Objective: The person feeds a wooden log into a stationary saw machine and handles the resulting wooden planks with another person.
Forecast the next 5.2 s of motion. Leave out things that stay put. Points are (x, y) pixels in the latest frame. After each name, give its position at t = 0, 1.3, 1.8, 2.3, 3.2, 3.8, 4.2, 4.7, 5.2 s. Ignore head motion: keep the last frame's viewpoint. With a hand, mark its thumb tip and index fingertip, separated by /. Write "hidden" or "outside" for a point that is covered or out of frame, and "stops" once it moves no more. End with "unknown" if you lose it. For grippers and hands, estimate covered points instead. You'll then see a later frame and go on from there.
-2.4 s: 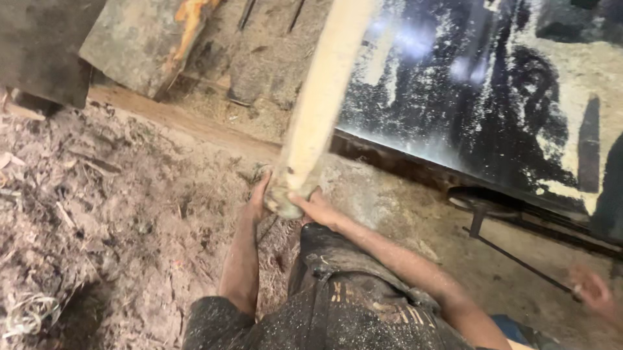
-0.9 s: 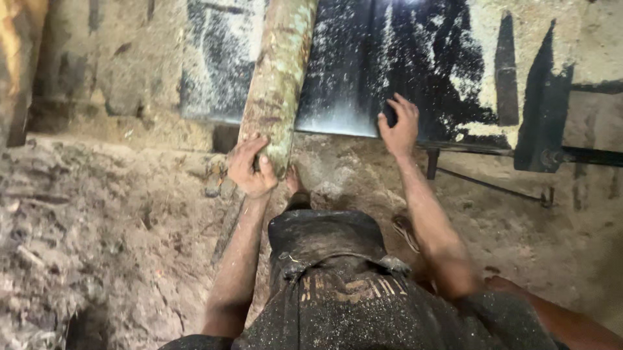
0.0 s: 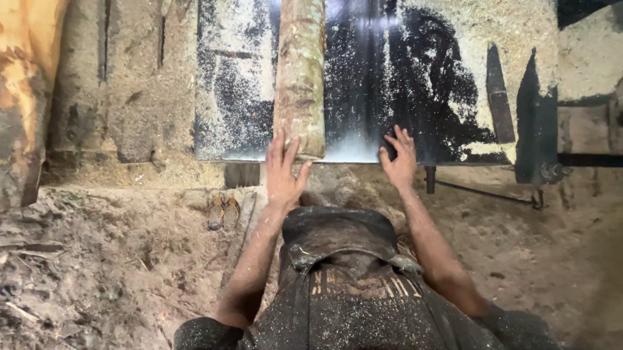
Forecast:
bark-covered log: (301, 73) hidden hidden hidden (192, 101) (231, 98) (219, 130) (253, 70) (304, 8)
dark pointed wooden stick: (498, 95) (471, 60) outside (438, 32) (470, 123) stops
left hand: (309, 161)/(294, 136) (316, 120)/(293, 106) (319, 121)/(302, 107) (322, 125)/(307, 110) (269, 157)/(264, 150) (184, 205)/(174, 215) (131, 272)/(132, 262) (246, 157)/(207, 141) (274, 139)/(255, 117)
right hand: (382, 149)/(385, 137) (460, 96)/(462, 88) outside unknown

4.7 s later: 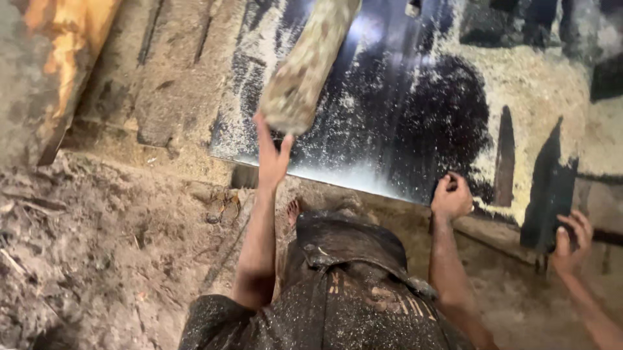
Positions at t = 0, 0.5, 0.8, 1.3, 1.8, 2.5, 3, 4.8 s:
bark-covered log: (311, 60) (386, 18) stops
left hand: (287, 135)/(255, 116) (311, 131)/(298, 108) (348, 162)/(341, 134) (319, 149)/(315, 134) (312, 147)/(309, 134) (321, 149)/(319, 137) (324, 147)/(318, 132) (337, 117)/(327, 96)
right hand: (447, 178)/(451, 174) (436, 181)/(444, 176) (435, 175)/(441, 170) (431, 172)/(434, 168) (430, 168)/(433, 166) (439, 170)/(440, 169) (550, 226)/(550, 218) (393, 138)/(395, 127)

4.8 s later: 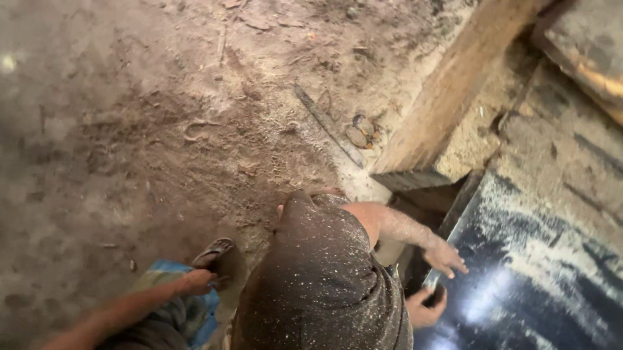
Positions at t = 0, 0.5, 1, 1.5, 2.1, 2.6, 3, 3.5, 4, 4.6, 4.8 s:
bark-covered log: hidden outside outside outside outside (534, 349) (533, 331) (521, 311) (503, 298) (478, 292) (473, 289)
thin sawn wood slab: hidden hidden hidden outside (495, 346) (498, 329) (497, 316) (490, 301) (477, 295) (454, 292) (453, 291)
left hand: (455, 284)/(475, 277) (427, 245)/(446, 243) (440, 250)/(459, 243) (471, 290)/(492, 283) (522, 342)/(527, 309) (510, 321)/(516, 291) (503, 302)/(509, 273) (490, 279)/(493, 254) (459, 264)/(464, 240) (438, 259)/(442, 239) (433, 254)/(436, 237)
right hand: (425, 334)/(433, 337) (407, 305)/(418, 311) (425, 306)/(437, 315) (449, 324)/(455, 335) (508, 333)/(493, 327) (496, 315)/(483, 307) (487, 296)/(473, 291) (473, 276)/(463, 273) (451, 268)/(441, 267) (426, 262)/(420, 261) (421, 258)/(416, 255)

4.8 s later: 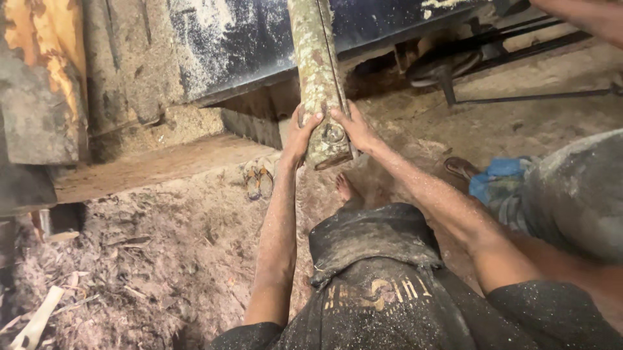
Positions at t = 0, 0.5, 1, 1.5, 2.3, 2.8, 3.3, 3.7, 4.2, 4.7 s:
bark-covered log: (317, 78) (310, 96) (309, 107) (318, 106) (322, 109) (285, 113) (221, 122) (268, 112) (295, 99) (331, 111)
thin sawn wood slab: (339, 70) (329, 89) (327, 101) (335, 95) (369, 95) (388, 198) stops
left hand: (320, 114)/(305, 101) (307, 131)/(299, 118) (309, 136)/(301, 123) (319, 136)/(314, 125) (349, 188)/(339, 166) (329, 194)/(291, 157) outside outside (289, 272)/(245, 248) (403, 195)/(365, 147)
right hand: (333, 110)/(337, 98) (323, 126)/(331, 117) (328, 132)/(327, 128) (340, 132)/(339, 129) (435, 167)/(444, 155) (379, 160)/(373, 145) (347, 175)/(348, 155) (360, 178)/(369, 151) (371, 172)/(386, 142) (393, 162)/(404, 142)

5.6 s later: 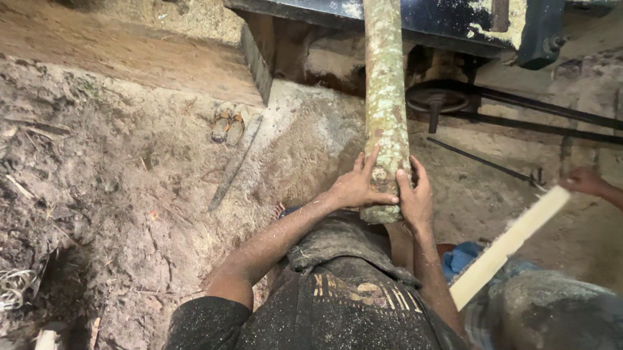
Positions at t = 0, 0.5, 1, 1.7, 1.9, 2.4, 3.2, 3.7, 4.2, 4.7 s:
bark-covered log: (386, 102) (386, 100) (386, 92) (388, 93) (383, 95) (368, 37) (353, 34) (363, 33) (371, 77) (363, 106)
left hand: (394, 203)/(375, 145) (395, 202)/(375, 142) (396, 197)/(376, 141) (397, 197)/(377, 141) (395, 196)/(374, 139) (394, 190)/(377, 141) (390, 193)/(363, 138) (386, 196)/(364, 139) (376, 209)/(358, 151) (370, 211)/(350, 153)
right hand: (400, 172)/(410, 158) (399, 171)/(410, 155) (400, 168)/(411, 152) (402, 167)/(414, 152) (398, 165)/(409, 150) (399, 160)/(401, 150) (388, 162)/(386, 153) (387, 167)/(389, 156) (383, 179)/(386, 167) (377, 181)/(383, 167)

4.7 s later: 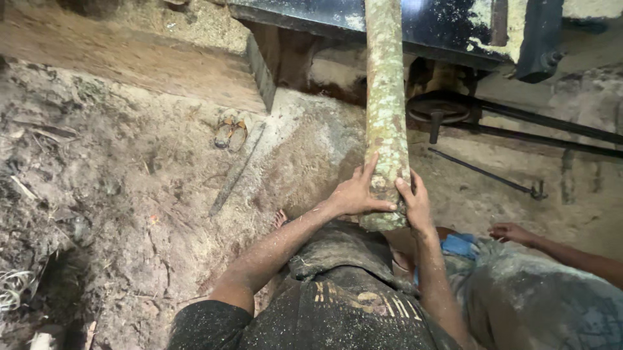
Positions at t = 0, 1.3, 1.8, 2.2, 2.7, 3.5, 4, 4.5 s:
bark-covered log: (386, 107) (336, 74) (371, 11) (371, 11) (371, 11) (371, 11) outside outside
left hand: (392, 209)/(374, 151) (308, 167)/(299, 110) (305, 171)/(301, 145) (252, 206)/(240, 195) (287, 163)/(283, 149) (307, 38)/(293, 6) outside outside
right hand: (400, 180)/(404, 167) (316, 162)/(350, 117) (357, 213)/(361, 205) (359, 254)/(364, 249) (360, 176)/(364, 167) (394, 65)/(399, 63) (398, 66)/(402, 68) (406, 67)/(408, 70)

